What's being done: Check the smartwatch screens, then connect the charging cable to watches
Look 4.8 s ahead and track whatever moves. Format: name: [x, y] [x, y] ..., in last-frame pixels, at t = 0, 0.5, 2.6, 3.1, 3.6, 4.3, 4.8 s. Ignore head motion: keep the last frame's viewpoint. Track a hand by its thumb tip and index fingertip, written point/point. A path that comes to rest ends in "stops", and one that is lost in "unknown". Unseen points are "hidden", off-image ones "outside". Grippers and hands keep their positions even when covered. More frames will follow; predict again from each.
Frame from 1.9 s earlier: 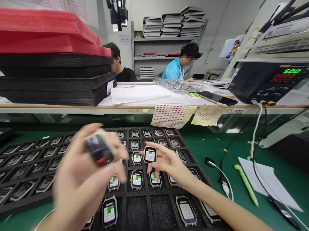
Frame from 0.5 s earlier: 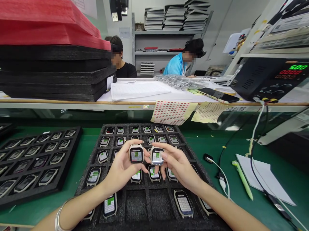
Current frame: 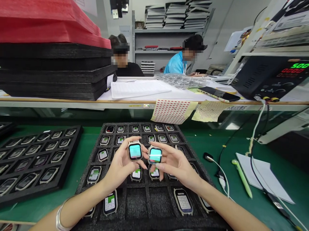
silver smartwatch with lit screen: [135, 151] [135, 153] hidden hidden [134, 200] stops
silver smartwatch with lit screen: [155, 155] [153, 161] hidden hidden hidden [159, 199] [159, 199]
silver smartwatch with lit screen: [183, 201] [183, 201] hidden hidden [135, 145] [141, 149] [142, 157]
silver smartwatch with lit screen: [205, 202] [205, 202] hidden hidden [153, 146] [164, 151] [165, 153]
right hand: [157, 164]/[150, 142] [152, 174]/[146, 146] unknown

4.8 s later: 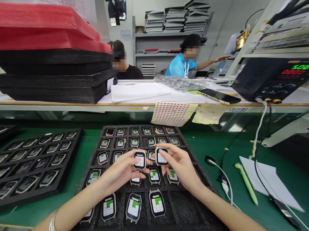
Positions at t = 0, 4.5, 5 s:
left hand: [142, 158]/[147, 151] [141, 160]/[145, 147] [141, 164]/[142, 145]

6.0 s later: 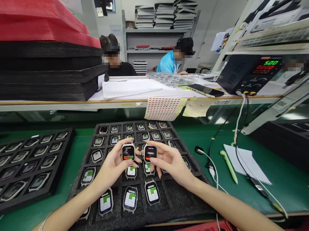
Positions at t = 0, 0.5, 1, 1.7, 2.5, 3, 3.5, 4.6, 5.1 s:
silver smartwatch with lit screen: [130, 198] [130, 198] [130, 198] [130, 198] [130, 198] [130, 198] [130, 198] [131, 192] [90, 208]
silver smartwatch with lit screen: [152, 192] [152, 192] [152, 192] [152, 192] [152, 192] [152, 192] [152, 192] [152, 185] [91, 203]
silver smartwatch with lit screen: [128, 153] [131, 155] [132, 156] [129, 157] [133, 157] [165, 185] [188, 202] hidden hidden
silver smartwatch with lit screen: [151, 153] [153, 156] [151, 154] [153, 160] [154, 157] [198, 181] [202, 195] hidden hidden
black foam tray of lit watches: [139, 166] [139, 166] [139, 166] [139, 166] [139, 166] [139, 166] [139, 166] [139, 157] [105, 160]
left hand: [135, 157]/[133, 139] [138, 162]/[137, 142] [140, 164]/[138, 144] [136, 155]/[136, 148] [143, 169]/[138, 142] [172, 201]/[170, 167] [196, 216]/[191, 195] [68, 200]/[81, 186] outside/[14, 196]
right hand: [151, 158]/[147, 141] [151, 156]/[148, 146] [152, 160]/[148, 141] [154, 158]/[148, 148] [154, 169]/[149, 143] [200, 191]/[191, 168] [207, 208]/[193, 182] [184, 139]/[178, 134] unknown

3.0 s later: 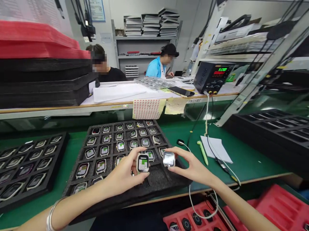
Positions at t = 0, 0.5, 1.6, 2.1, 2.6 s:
silver smartwatch with lit screen: [119, 181] [119, 181] [121, 175] [84, 190] outside
silver smartwatch with lit screen: [137, 174] [137, 174] [137, 169] [85, 187] [13, 212]
silver smartwatch with lit screen: [143, 163] [162, 177] hidden hidden [61, 202]
silver smartwatch with lit screen: [169, 159] [171, 171] hidden hidden [83, 186]
black foam tray of lit watches: [125, 157] [125, 157] [128, 148] [99, 151] [34, 167]
left hand: [147, 173]/[147, 151] [168, 186]/[166, 172] [66, 187]/[77, 178] [5, 199]/[19, 186] outside
right hand: [170, 166]/[164, 151] [177, 180]/[168, 163] [163, 132]/[160, 129] unknown

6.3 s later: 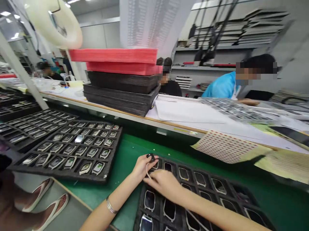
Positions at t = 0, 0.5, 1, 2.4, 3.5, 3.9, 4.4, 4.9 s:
white charging cable with black puck: [151, 157] [144, 151] [154, 157] [161, 174] [161, 173] [153, 162] [163, 174] [163, 176]
silver smartwatch with dark screen: [154, 165] [152, 157] [167, 156] [162, 172] [162, 171] [162, 156] [157, 164] [157, 164]
silver smartwatch with dark screen: [168, 167] [168, 167] [168, 167] [168, 167] [168, 167] [168, 167] [167, 169] [164, 174]
left hand: [154, 156]/[153, 156] [150, 149]/[146, 149] [156, 160]/[157, 158] [167, 176]/[166, 169] [167, 174]/[165, 170] [161, 167]/[156, 164] [170, 180]/[165, 174] [171, 183]/[169, 172]
right hand: [148, 176]/[153, 179] [154, 164]/[149, 159] [165, 161]/[163, 154] [163, 178]/[159, 165] [162, 178]/[159, 165] [160, 162]/[159, 154] [169, 175]/[167, 169] [168, 182]/[163, 169]

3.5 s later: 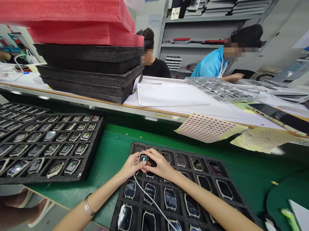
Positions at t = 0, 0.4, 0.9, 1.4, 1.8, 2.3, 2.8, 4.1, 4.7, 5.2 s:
white charging cable with black puck: [143, 160] [135, 151] [145, 161] [145, 163] [145, 166] [145, 165] [145, 164] [144, 166] [146, 165] [142, 155]
silver smartwatch with dark screen: [144, 158] [145, 143] [140, 152] stops
silver smartwatch with dark screen: [150, 155] [150, 155] [152, 153] [147, 161] [146, 164] [146, 163] [146, 162] [146, 163] [146, 162] [152, 155]
left hand: [148, 161]/[148, 156] [143, 154]/[139, 152] [151, 166]/[148, 161] [152, 169]/[151, 158] [150, 165]/[151, 159] [151, 164]/[151, 160] [151, 165]/[151, 162] [148, 164]/[149, 160] [150, 165]/[150, 160] [148, 159]/[146, 161]
right hand: [144, 165]/[141, 152] [143, 149]/[142, 141] [153, 159]/[151, 154] [150, 168]/[145, 157] [148, 169]/[143, 159] [147, 170]/[143, 159] [148, 168]/[144, 156] [146, 171]/[143, 156] [148, 168]/[144, 157] [157, 160]/[153, 149]

